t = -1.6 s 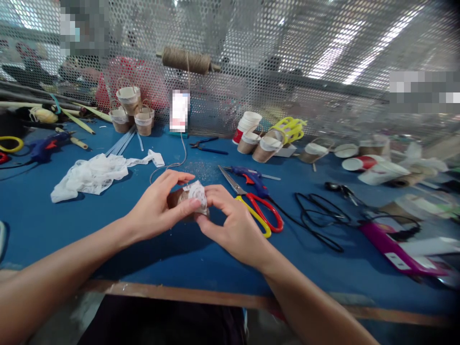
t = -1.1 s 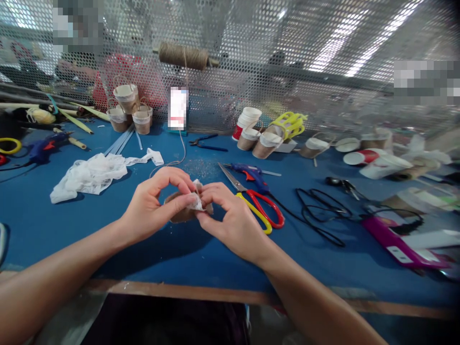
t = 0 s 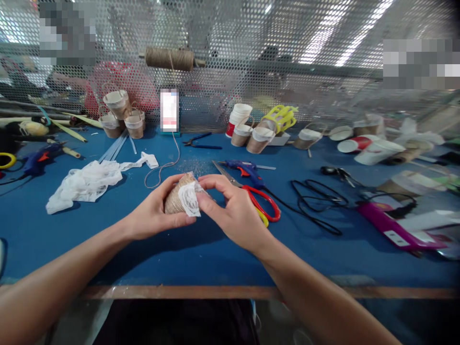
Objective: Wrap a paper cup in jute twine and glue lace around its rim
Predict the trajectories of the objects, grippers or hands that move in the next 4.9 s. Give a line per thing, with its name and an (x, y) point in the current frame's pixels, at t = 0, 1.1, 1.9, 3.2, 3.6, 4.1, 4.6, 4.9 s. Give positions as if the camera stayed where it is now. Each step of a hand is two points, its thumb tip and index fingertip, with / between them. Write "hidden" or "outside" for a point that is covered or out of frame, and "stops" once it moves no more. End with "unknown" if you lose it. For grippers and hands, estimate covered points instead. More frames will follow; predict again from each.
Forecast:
blue hot glue gun: (248, 171) hidden (251, 153) (243, 190) (245, 188) (246, 192) (258, 185) (254, 190)
left hand: (194, 216)/(191, 179) (180, 181)/(186, 181) (195, 211)/(191, 181) (191, 210)/(187, 185) (191, 212)/(185, 183) (190, 209)/(183, 179) (189, 211)/(182, 178) (186, 212)/(183, 178)
right hand: (196, 196)/(197, 191) (224, 164)/(222, 169) (247, 160)/(247, 161) (224, 202)/(227, 214) (225, 200)/(227, 213) (225, 202)/(230, 212) (230, 200)/(234, 208) (227, 201)/(240, 213)

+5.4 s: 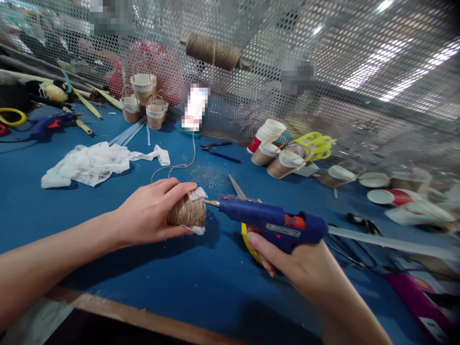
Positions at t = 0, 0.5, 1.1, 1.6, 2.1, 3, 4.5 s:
blue hot glue gun: (273, 222) (272, 220) (274, 225) (270, 227) (278, 230) (272, 228) (277, 236)
left hand: (188, 226)/(197, 187) (190, 231)/(197, 187) (189, 228)/(196, 185) (194, 237)/(198, 189) (194, 236)/(196, 187) (195, 242)/(198, 191) (194, 239)/(194, 184)
right hand: (243, 231)/(256, 253) (244, 230)/(249, 248) (243, 235)/(250, 247) (243, 238)/(249, 251) (248, 240)/(261, 257) (244, 239)/(244, 246) (247, 245)/(245, 242)

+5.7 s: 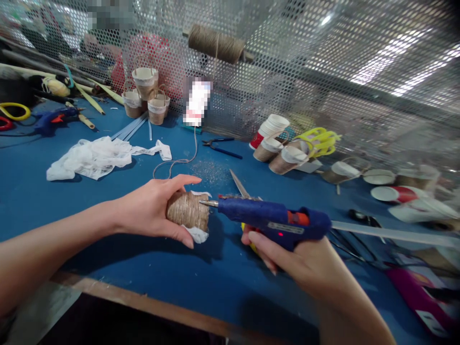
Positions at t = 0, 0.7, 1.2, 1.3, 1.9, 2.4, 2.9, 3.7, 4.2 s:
twine-wrapped paper cup with lace trim: (188, 213) (186, 204) (190, 215) (190, 215) (189, 215) (189, 213) (186, 202) (188, 198) (187, 192)
blue hot glue gun: (273, 219) (275, 225) (277, 216) (277, 216) (280, 215) (277, 220) (275, 225) (276, 177) (271, 186)
left hand: (194, 244)/(199, 181) (194, 237)/(198, 176) (194, 247)/(202, 178) (194, 247)/(203, 178) (193, 246)/(202, 177) (193, 244)/(201, 181) (194, 233)/(196, 178) (195, 216)/(193, 175) (196, 200)/(190, 171)
right hand: (245, 231)/(245, 237) (246, 235)/(251, 244) (247, 225)/(248, 238) (247, 225)/(248, 238) (248, 223)/(250, 234) (248, 230)/(249, 242) (245, 237)/(249, 247) (273, 179)/(269, 189) (223, 197)/(218, 186)

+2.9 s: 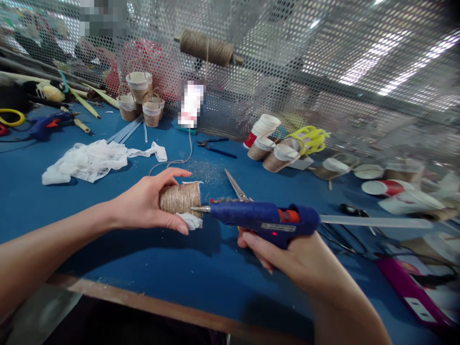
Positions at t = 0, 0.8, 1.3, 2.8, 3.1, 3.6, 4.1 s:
twine-wrapped paper cup with lace trim: (181, 200) (183, 197) (182, 191) (179, 212) (187, 204) (197, 204) (193, 209)
blue hot glue gun: (265, 218) (269, 175) (261, 183) stops
left hand: (189, 230)/(190, 177) (190, 214)/(187, 175) (190, 197)/(185, 171) (180, 174)/(177, 186) (191, 236)/(185, 198) (192, 215)/(190, 211) (190, 202)/(183, 205)
right hand: (239, 232)/(243, 242) (266, 177)/(262, 186) (216, 194)/(212, 184) (199, 208)/(200, 213) (208, 202)/(207, 205) (206, 206)/(201, 203) (206, 209)/(201, 208)

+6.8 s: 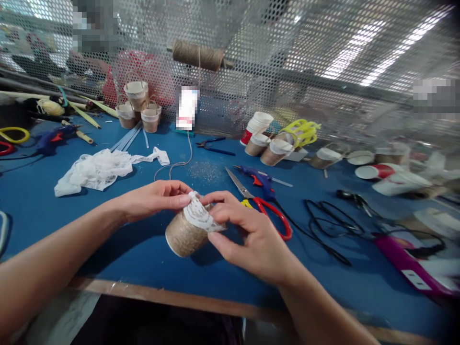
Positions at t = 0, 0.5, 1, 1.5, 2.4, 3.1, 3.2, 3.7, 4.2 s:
twine-wrapped paper cup with lace trim: (190, 226) (198, 216) (196, 202) (197, 204) (195, 202) (194, 203) (194, 203) (194, 197) (196, 197)
left hand: (195, 200)/(197, 201) (193, 254)/(211, 215) (195, 233)/(206, 184) (204, 234)/(203, 192) (209, 225)/(195, 190) (208, 215)/(196, 198) (208, 215)/(195, 198) (207, 212)/(194, 194) (206, 211)/(195, 192)
right hand: (211, 231)/(212, 233) (199, 240)/(201, 222) (203, 234)/(210, 201) (205, 217)/(208, 205) (212, 208)/(214, 214) (208, 205)/(208, 215) (208, 204)/(210, 216) (204, 200)/(208, 212) (218, 191)/(212, 200)

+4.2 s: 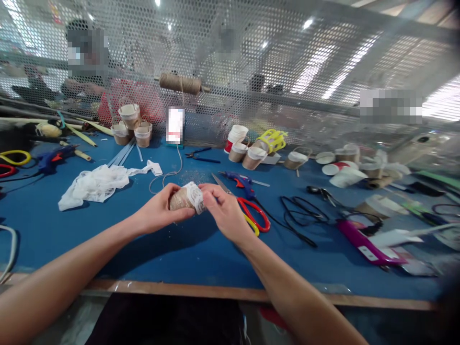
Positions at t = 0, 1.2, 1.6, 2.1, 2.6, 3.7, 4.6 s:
left hand: (195, 210)/(186, 196) (195, 210)/(184, 198) (190, 200)/(184, 196) (190, 200)/(184, 196) (191, 198)/(184, 191) (198, 213)/(191, 187) (201, 216)/(190, 202)
right hand: (202, 192)/(200, 201) (193, 204)/(197, 208) (193, 202)/(194, 205) (199, 196)/(197, 205) (200, 196)/(198, 201) (190, 201)/(197, 205) (202, 191)/(199, 196)

